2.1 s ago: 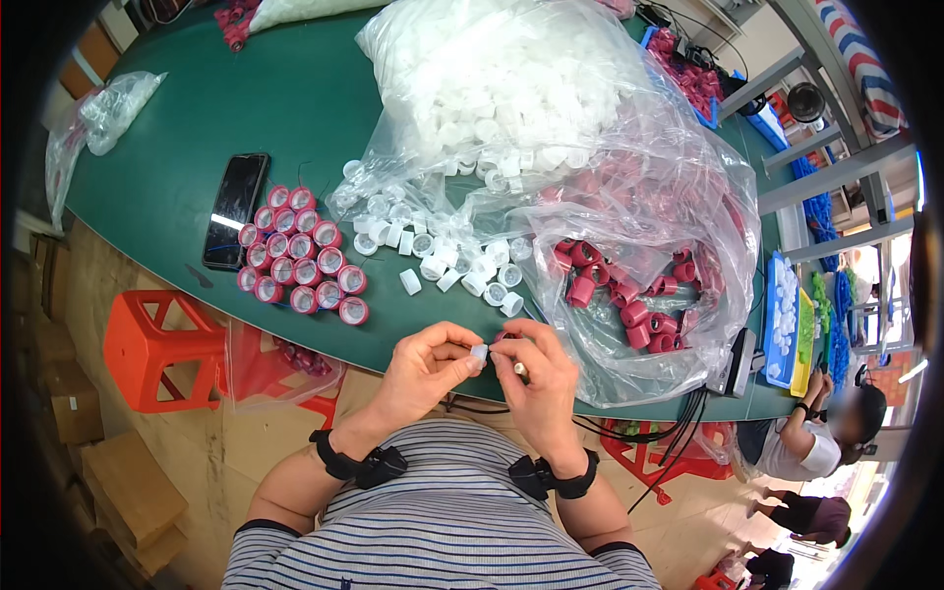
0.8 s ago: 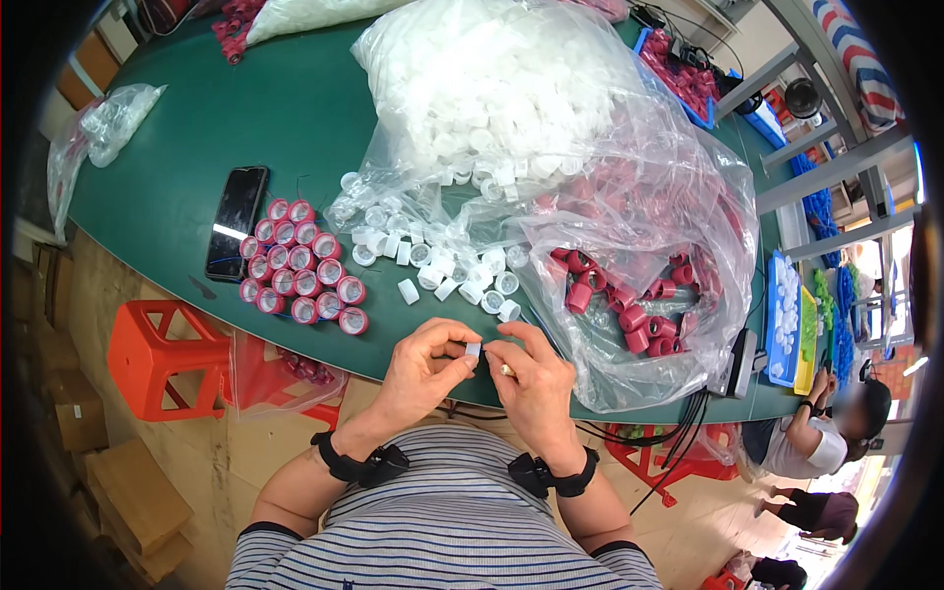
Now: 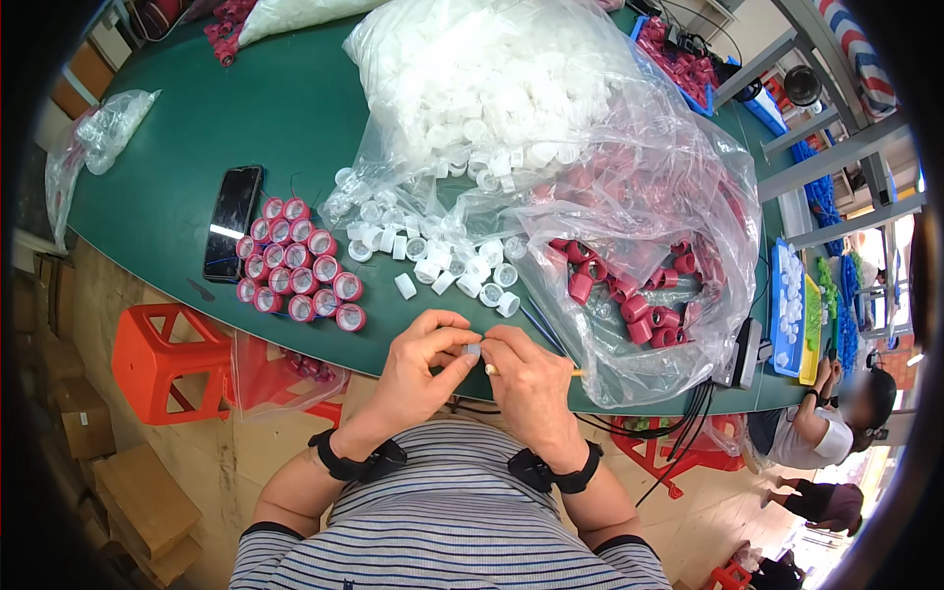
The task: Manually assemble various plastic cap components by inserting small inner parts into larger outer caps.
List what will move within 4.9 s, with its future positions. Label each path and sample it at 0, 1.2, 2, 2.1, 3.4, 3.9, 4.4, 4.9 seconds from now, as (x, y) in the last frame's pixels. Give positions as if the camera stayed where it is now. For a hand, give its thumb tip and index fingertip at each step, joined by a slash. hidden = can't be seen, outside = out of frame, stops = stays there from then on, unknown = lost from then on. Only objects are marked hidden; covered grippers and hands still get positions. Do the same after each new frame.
white plastic insert: (472, 350) (472, 356) (471, 358) (470, 359) (469, 362) (469, 364) (471, 373) (478, 378)
thin wooden stick tool: (531, 370) (517, 366) (529, 375) (529, 375) (528, 373) (498, 369) (500, 379) (507, 387)
left hand: (469, 358)/(479, 341) (470, 355)/(476, 343) (468, 361)/(477, 344) (468, 362)/(477, 345) (463, 365)/(472, 349) (470, 372)/(471, 353) (480, 382)/(481, 359) (473, 382)/(478, 370)
right hand: (491, 358)/(488, 347) (498, 362)/(495, 351) (492, 363)/(493, 362) (492, 363)/(493, 363) (483, 363)/(487, 360) (487, 369)/(489, 358) (496, 383)/(488, 338) (495, 391)/(487, 343)

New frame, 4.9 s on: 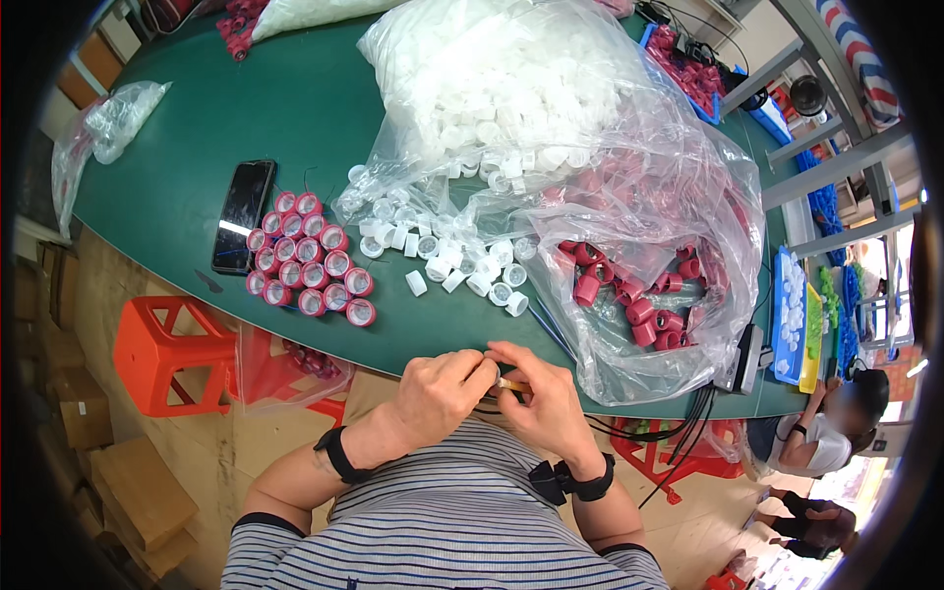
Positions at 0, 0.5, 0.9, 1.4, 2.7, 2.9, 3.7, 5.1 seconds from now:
thin wooden stick tool: (513, 385) (509, 379) (515, 387) (520, 379) (519, 376) (565, 378) (522, 372) (519, 372)
left hand: (480, 379)/(485, 367) (482, 372)/(480, 362) (487, 388)/(491, 321) (490, 384)/(488, 311) (479, 386)/(482, 374) (482, 386)/(479, 373) (488, 383)/(474, 353) (484, 381)/(476, 356)
right hand: (501, 389)/(495, 341) (485, 393)/(489, 363) (485, 391)/(489, 360) (493, 391)/(488, 358) (495, 388)/(490, 355) (525, 381)/(522, 352) (583, 343)/(523, 389) (563, 345)/(515, 389)

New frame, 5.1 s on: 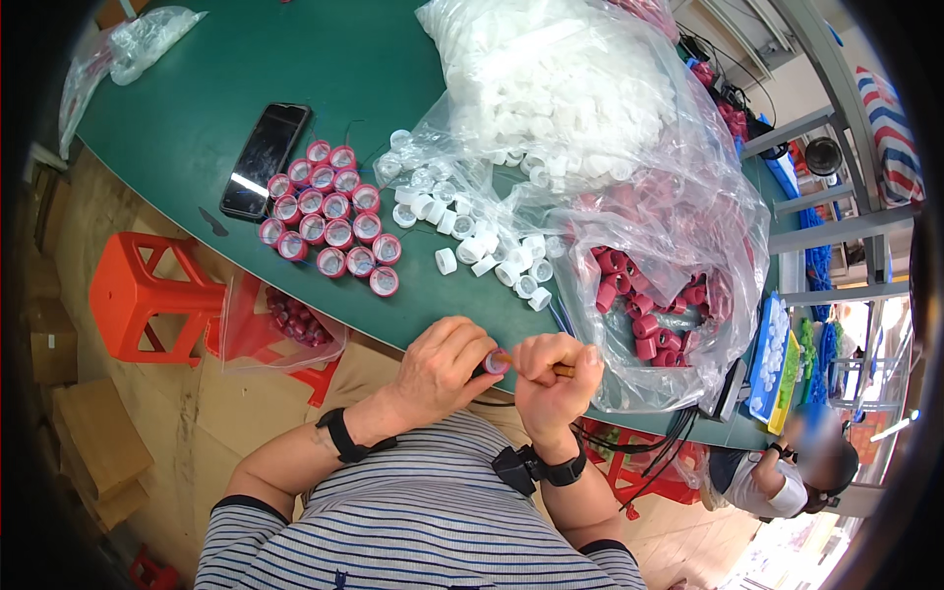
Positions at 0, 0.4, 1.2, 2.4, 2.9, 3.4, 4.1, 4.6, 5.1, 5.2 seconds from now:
white plastic insert: (496, 361) hidden hidden (352, 271) stops
red outer cap: (494, 361) (488, 368) hidden (352, 271) stops
thin wooden stick tool: (543, 367) (543, 369) (544, 372) (507, 345) (574, 354) (630, 358) (540, 369) (523, 361) (502, 363) (510, 362)
white plastic insert: (445, 260) (445, 260) (445, 260) hidden (472, 297) (476, 306) (482, 321) stops
red outer cap: (605, 296) (605, 296) (605, 296) (605, 296) (601, 301) (603, 331) (525, 350) (512, 349) hidden hidden
left hand: (491, 373)/(489, 346) (492, 377)/(491, 351) (394, 283)/(381, 252) (453, 287)/(459, 262) (460, 309)/(471, 287) (493, 356)/(506, 315) (506, 358)/(516, 333) (491, 343)/(495, 334) (478, 337)/(483, 330) (473, 335)/(478, 329)
right hand: (593, 347)/(533, 384) (536, 354)/(501, 387) (617, 386)/(538, 389) (490, 323)/(489, 303) (602, 320)/(611, 297) (613, 336)/(613, 321) (530, 364)/(527, 330) (507, 360)/(511, 332) (490, 350)/(498, 320) (493, 351)/(498, 329)

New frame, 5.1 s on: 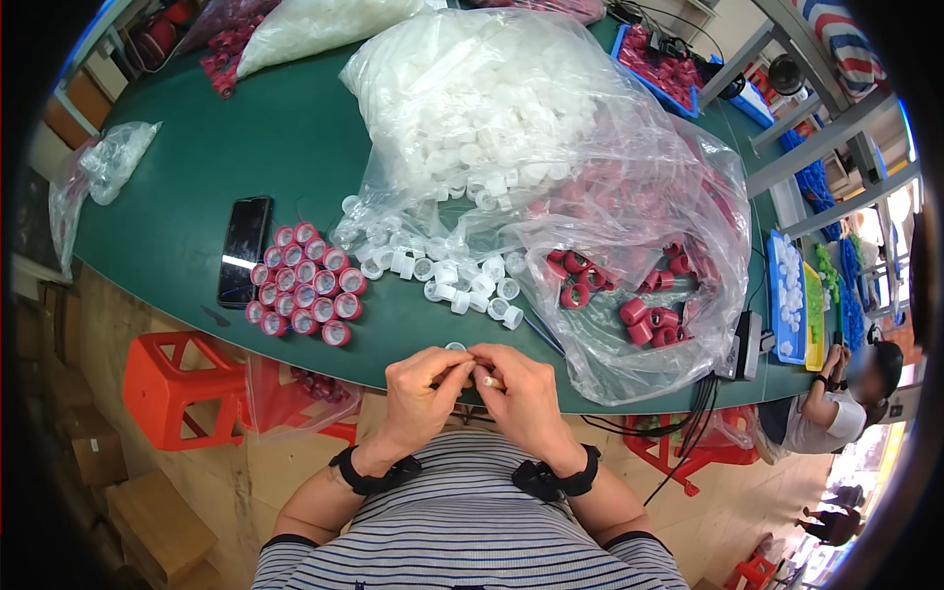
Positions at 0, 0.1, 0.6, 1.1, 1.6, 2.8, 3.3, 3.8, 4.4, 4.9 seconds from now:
thin wooden stick tool: (490, 382) (498, 380) (499, 393) (499, 378) (504, 379) (498, 371) (514, 381) (507, 390) (509, 386) (499, 377)
white plastic insert: (456, 350) (456, 350) (456, 350) (456, 350) (460, 358) (464, 369) (465, 368) (471, 372) (464, 364) (456, 364)
left hand: (464, 363)/(467, 356) (459, 362)/(463, 356) (461, 363)/(463, 370) (444, 354)/(439, 338) (453, 363)/(464, 343) (454, 364)/(471, 354) (460, 370)/(471, 354) (468, 377)/(474, 359) (470, 370)/(472, 356) (461, 363)/(465, 353)
right hand: (477, 373)/(475, 345) (480, 373)/(479, 352) (475, 371)/(474, 363) (480, 366)/(487, 365) (483, 369)/(490, 363) (477, 368)/(483, 366) (487, 373)/(492, 357) (486, 379)/(488, 363) stops

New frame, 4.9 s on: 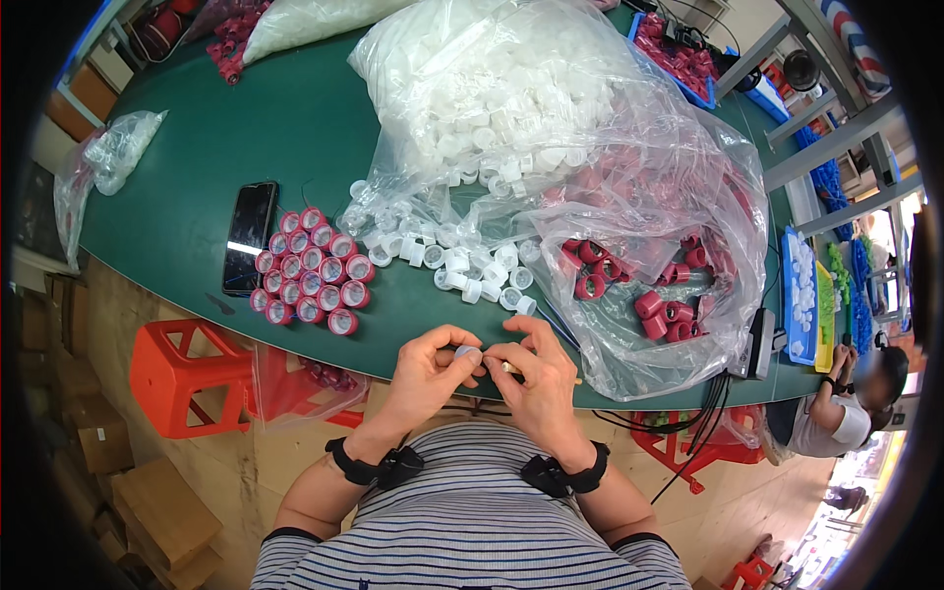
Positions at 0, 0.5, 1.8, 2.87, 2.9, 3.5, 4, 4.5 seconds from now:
white plastic insert: (466, 355) (468, 361) (466, 363) (462, 366) (462, 366) (456, 361) (461, 367) (472, 378)
left hand: (472, 354)/(476, 343) (461, 360)/(477, 344) (464, 366)/(474, 354) (461, 364)/(469, 352) (460, 365)/(468, 353) (457, 362)/(456, 348) (467, 372)/(459, 355) (481, 382)/(479, 363)

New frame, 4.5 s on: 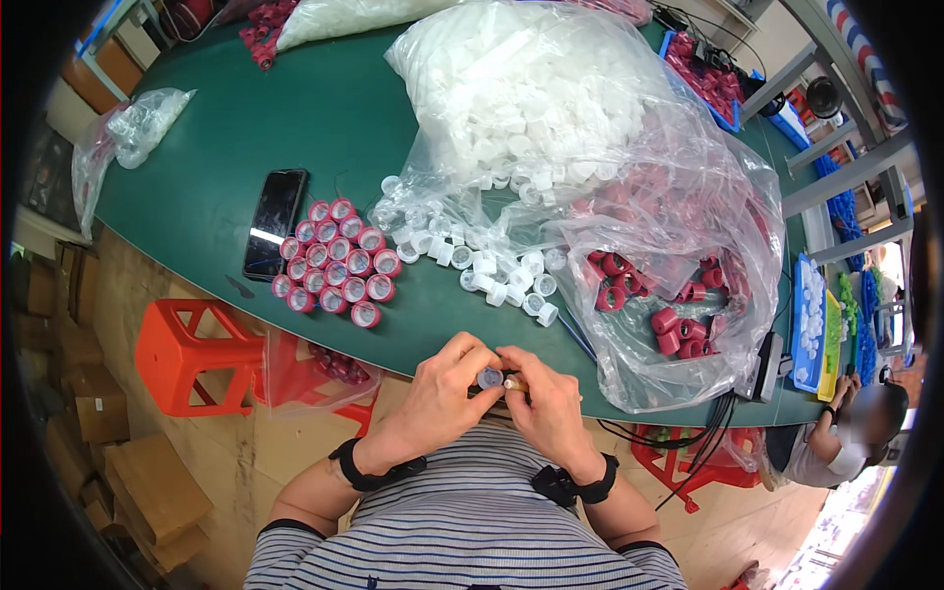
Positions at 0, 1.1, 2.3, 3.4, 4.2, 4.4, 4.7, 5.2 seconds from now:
thin wooden stick tool: (527, 388) (526, 385) (532, 377) (606, 393) (527, 367) (512, 379) (535, 374) (519, 382)
left hand: (498, 384)/(497, 365) (480, 384)/(475, 348) (498, 377)/(496, 339) (494, 383)/(494, 369) (501, 385)/(488, 359) stops
right hand: (515, 385)/(504, 350) (505, 389)/(500, 359) (503, 384)/(498, 357) (570, 380)/(559, 356) (575, 335)/(530, 378) (529, 367)/(506, 395) (600, 338)/(553, 382) (547, 372)/(516, 392)

